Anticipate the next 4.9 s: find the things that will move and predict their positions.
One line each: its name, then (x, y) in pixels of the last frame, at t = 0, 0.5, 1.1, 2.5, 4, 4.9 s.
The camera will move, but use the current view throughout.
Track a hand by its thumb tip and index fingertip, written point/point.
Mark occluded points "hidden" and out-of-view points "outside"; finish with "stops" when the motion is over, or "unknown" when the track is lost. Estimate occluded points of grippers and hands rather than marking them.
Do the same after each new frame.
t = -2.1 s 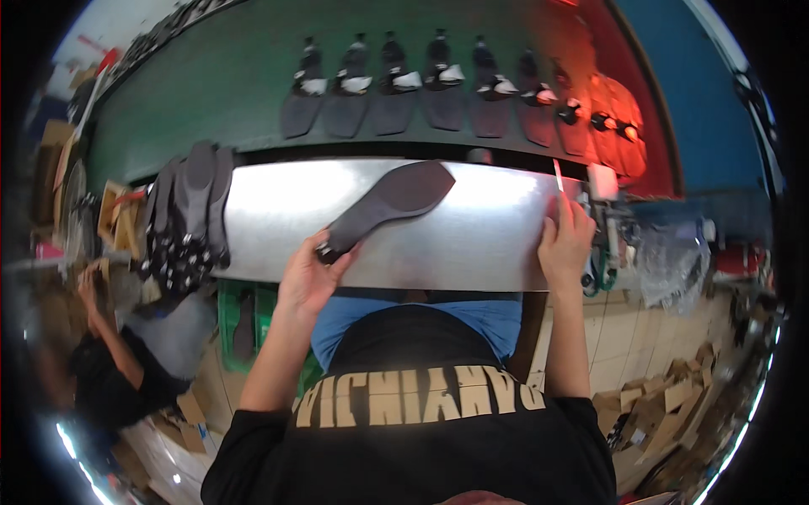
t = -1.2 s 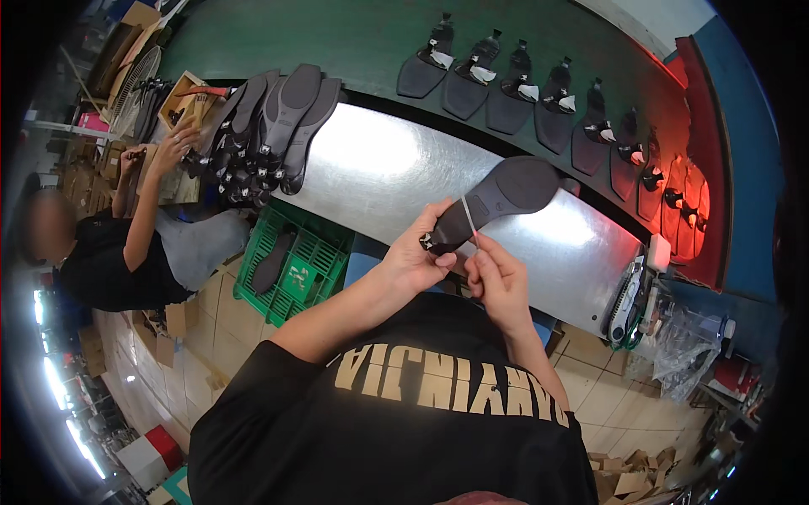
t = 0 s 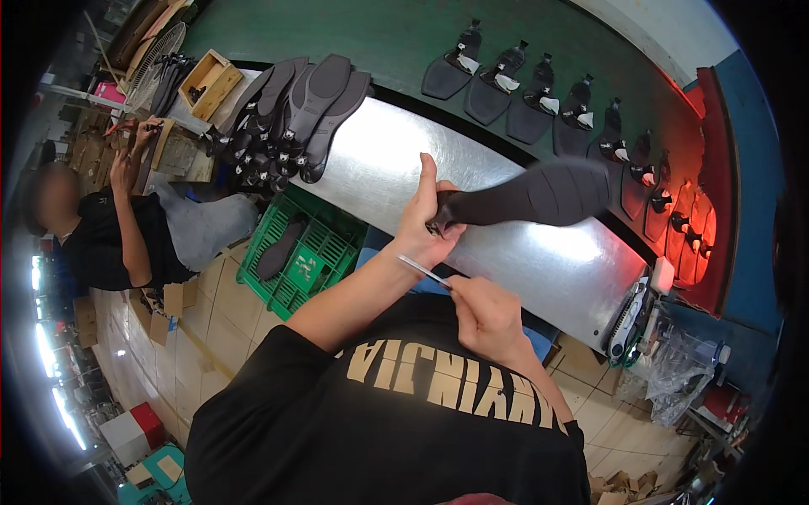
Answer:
black high-heel shoe sole: (518, 202) (487, 155) (532, 176) (294, 111) stops
black high-heel shoe sole: (451, 69) (451, 69) (451, 69) (445, 67) (519, 263) (515, 271)
thin metal rod tool: (445, 283) (477, 252) (478, 264) (625, 272) (633, 293) (633, 293)
left hand: (421, 157)/(448, 203) (429, 161)/(466, 198) (392, 147)/(452, 205) (453, 59)/(446, 42) (479, 249)/(492, 221) (486, 255)/(501, 228)
right hand: (467, 285)/(464, 276) (479, 268)/(478, 265) (484, 277)/(479, 277) (614, 297)/(627, 274) (524, 298)/(551, 291) (515, 300)/(531, 265)

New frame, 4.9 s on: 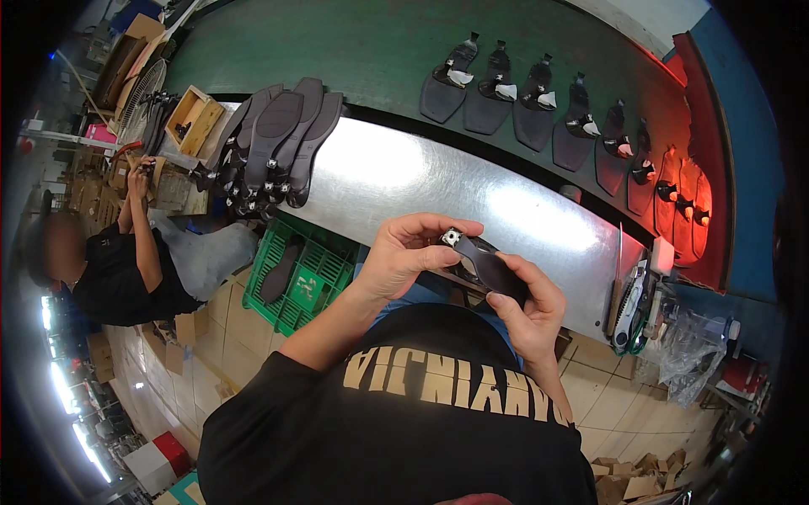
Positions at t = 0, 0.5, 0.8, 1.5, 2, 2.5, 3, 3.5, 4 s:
black high-heel shoe sole: (490, 268) (490, 269) (494, 281) (507, 282) (506, 283) (497, 281) (507, 283) (507, 288) (492, 211)
left hand: (453, 256)/(466, 227) (451, 263)/(461, 231) (447, 272)/(463, 243) (449, 268)/(479, 241) (452, 265)/(476, 238) (451, 259)/(475, 234) (450, 246)/(474, 241) (467, 267)/(478, 262) (418, 216)/(427, 206)
right hand: (490, 297)/(502, 260) (493, 294)/(499, 258) (493, 295)/(495, 261) (491, 289)/(496, 255) (482, 293)/(482, 277) (471, 294)/(480, 279) (488, 278)/(498, 274) (485, 280)/(495, 274) (609, 255)/(625, 239)

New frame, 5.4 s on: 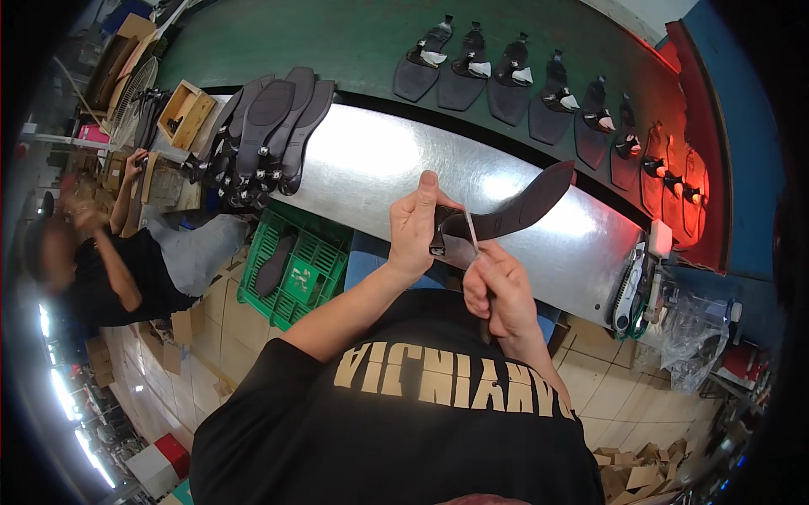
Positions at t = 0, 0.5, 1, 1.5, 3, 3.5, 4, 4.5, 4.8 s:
black high-heel shoe sole: (506, 217) (515, 226) (477, 146) (457, 133) (277, 122) stops
black high-heel shoe sole: (421, 68) (421, 68) (421, 68) (421, 68) (422, 68) (494, 209) (502, 237) (507, 245) (508, 246)
thin metal rod tool: (478, 259) (457, 256) (463, 243) (440, 246) (642, 259) stops
left hand: (419, 175)/(456, 212) (401, 157)/(445, 214) (412, 154)/(452, 184) (409, 150)/(440, 169) (419, 61)/(410, 52) (474, 179)/(480, 162) (463, 221)/(472, 197) (471, 229)/(482, 201) (474, 232)/(486, 203)
right hand: (480, 256)/(466, 233) (464, 267)/(462, 261) (472, 249)/(474, 249) (445, 253)/(446, 255) (622, 270)/(642, 243) (542, 209)/(549, 174) (508, 266)/(532, 251) (516, 270)/(525, 233) (516, 270)/(523, 239)

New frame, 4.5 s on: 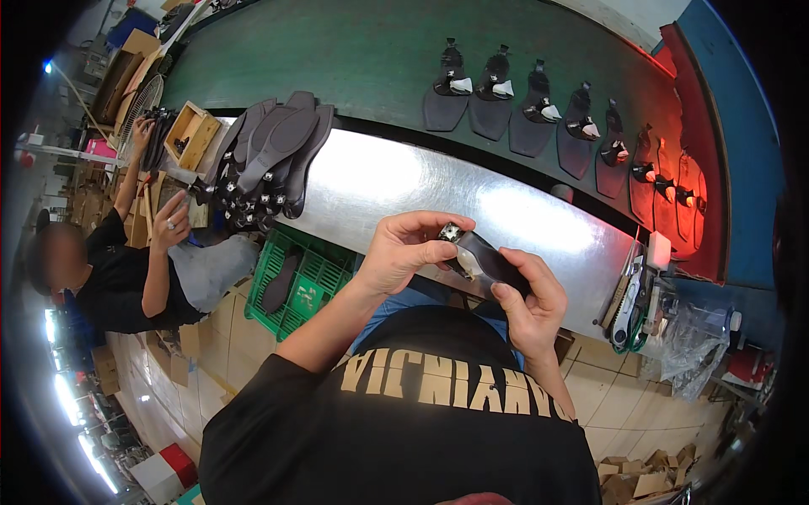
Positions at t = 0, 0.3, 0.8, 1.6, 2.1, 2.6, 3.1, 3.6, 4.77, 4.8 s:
black high-heel shoe sole: (488, 263) (489, 263) (493, 263) (511, 280) (515, 281) (504, 278) (494, 281) (491, 277) (493, 293) (504, 292)
left hand: (452, 249)/(463, 222) (454, 252)/(466, 224) (456, 255)/(465, 224) (443, 274)/(467, 245) (450, 275)/(481, 252) (457, 263)/(483, 234) (459, 262)/(481, 236) (455, 247)/(478, 225) (456, 268)/(462, 264) (450, 257)/(458, 253)
right hand: (497, 286)/(504, 252) (498, 287)/(502, 257) (498, 284)/(501, 253) (495, 290)/(501, 257) (498, 290)/(500, 257) (489, 284)/(489, 272) (477, 294)/(485, 279) (480, 296)/(487, 275) (508, 280)/(506, 273) (526, 270)/(523, 262)

